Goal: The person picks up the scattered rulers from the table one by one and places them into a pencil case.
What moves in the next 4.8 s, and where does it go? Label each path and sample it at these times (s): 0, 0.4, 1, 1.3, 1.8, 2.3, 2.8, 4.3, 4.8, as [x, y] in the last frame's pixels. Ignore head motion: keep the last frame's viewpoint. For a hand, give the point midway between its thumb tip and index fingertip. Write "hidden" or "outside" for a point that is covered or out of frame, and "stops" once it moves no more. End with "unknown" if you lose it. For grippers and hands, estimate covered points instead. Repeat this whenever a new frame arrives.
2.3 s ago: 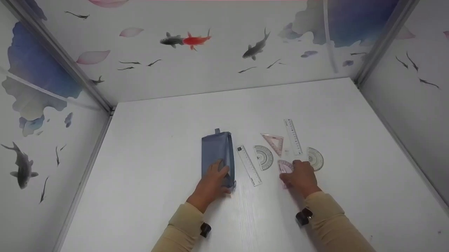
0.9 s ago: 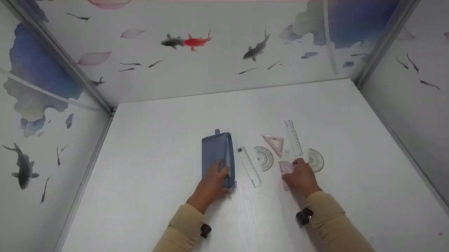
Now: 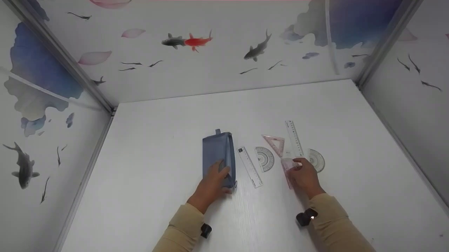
pink protractor: [290, 172] [288, 171] [280, 170] [274, 168] [264, 166] [254, 164] [247, 164] [238, 166] [235, 167]
right hand: [294, 167] [291, 164] [282, 161] [276, 159] [266, 157] [257, 155] [249, 156] [241, 161] [239, 162]

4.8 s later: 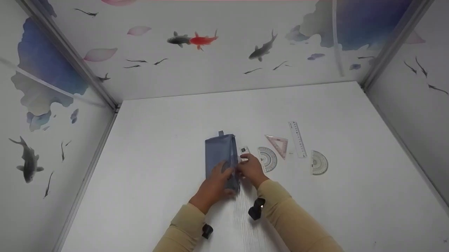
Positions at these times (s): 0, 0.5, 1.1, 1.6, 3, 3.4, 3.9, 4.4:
right hand: [242, 162] [240, 161] [241, 158] [244, 155] [260, 151] [266, 151] [274, 151] [286, 154]

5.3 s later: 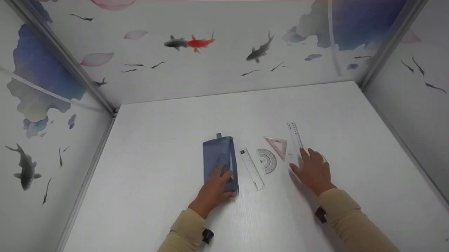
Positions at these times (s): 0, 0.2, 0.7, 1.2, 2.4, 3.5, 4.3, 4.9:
right hand: [299, 157] [302, 157] [309, 158] [315, 157] [321, 159] stops

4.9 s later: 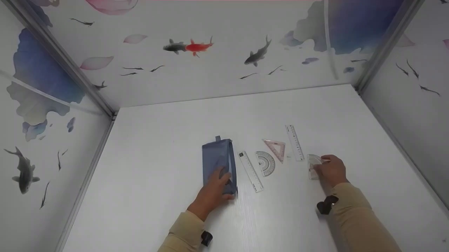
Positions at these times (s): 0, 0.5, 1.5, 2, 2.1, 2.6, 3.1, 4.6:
yellowish clear protractor: [316, 167] [315, 167] [311, 165] [306, 165] [304, 165] [295, 164] [286, 163] [258, 162]
right hand: [321, 163] [320, 163] [317, 157] [311, 156] [309, 156] [301, 154] [292, 152] [263, 153]

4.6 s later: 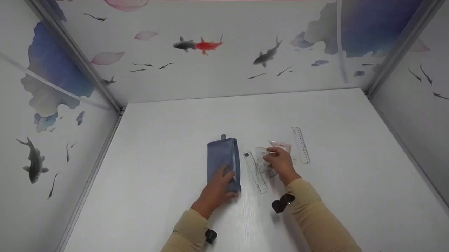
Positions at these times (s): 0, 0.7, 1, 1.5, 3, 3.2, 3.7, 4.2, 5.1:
yellowish clear protractor: [264, 163] [253, 165] [249, 166] [246, 168] [241, 168] [240, 168] hidden hidden hidden
right hand: [269, 154] [259, 155] [255, 156] [251, 157] [246, 162] [246, 163] [246, 162] [250, 160] [260, 157]

